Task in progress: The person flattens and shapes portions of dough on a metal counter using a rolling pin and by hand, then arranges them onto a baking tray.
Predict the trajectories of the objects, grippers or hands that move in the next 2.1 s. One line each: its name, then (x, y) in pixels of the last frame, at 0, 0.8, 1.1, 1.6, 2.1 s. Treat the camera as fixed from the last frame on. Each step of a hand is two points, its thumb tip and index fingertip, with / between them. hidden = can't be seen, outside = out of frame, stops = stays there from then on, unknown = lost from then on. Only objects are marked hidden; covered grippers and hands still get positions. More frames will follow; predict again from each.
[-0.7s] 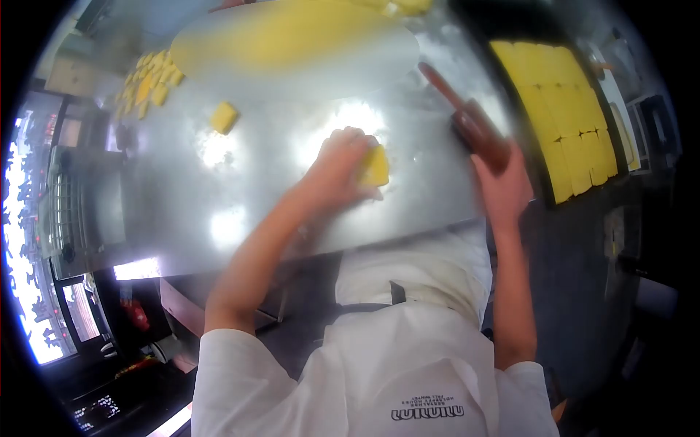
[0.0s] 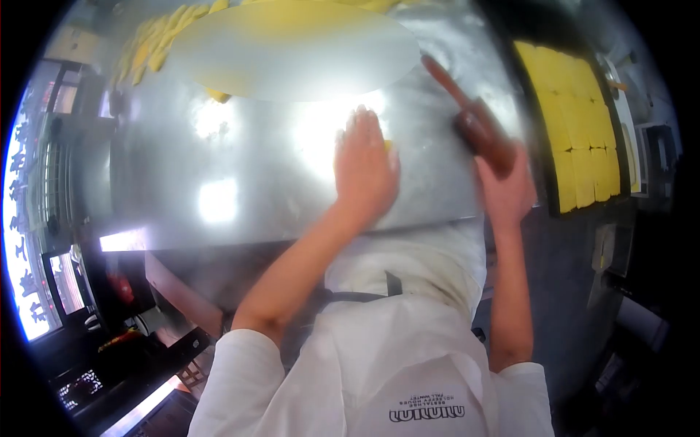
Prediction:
dark wooden rolling pin: (486, 137) (353, 144) (359, 146) (440, 131) (467, 141)
yellow dough piece: (388, 147) (360, 170) (360, 170) (360, 170) (380, 184)
left hand: (398, 150)/(369, 113) (295, 140)/(291, 152) (302, 141)/(299, 160) (337, 132)/(328, 120) (379, 165)/(354, 125)
right hand: (481, 157)/(517, 135) (366, 146)/(377, 114) (375, 154)/(387, 113) (462, 125)/(470, 112) (466, 167)/(497, 139)

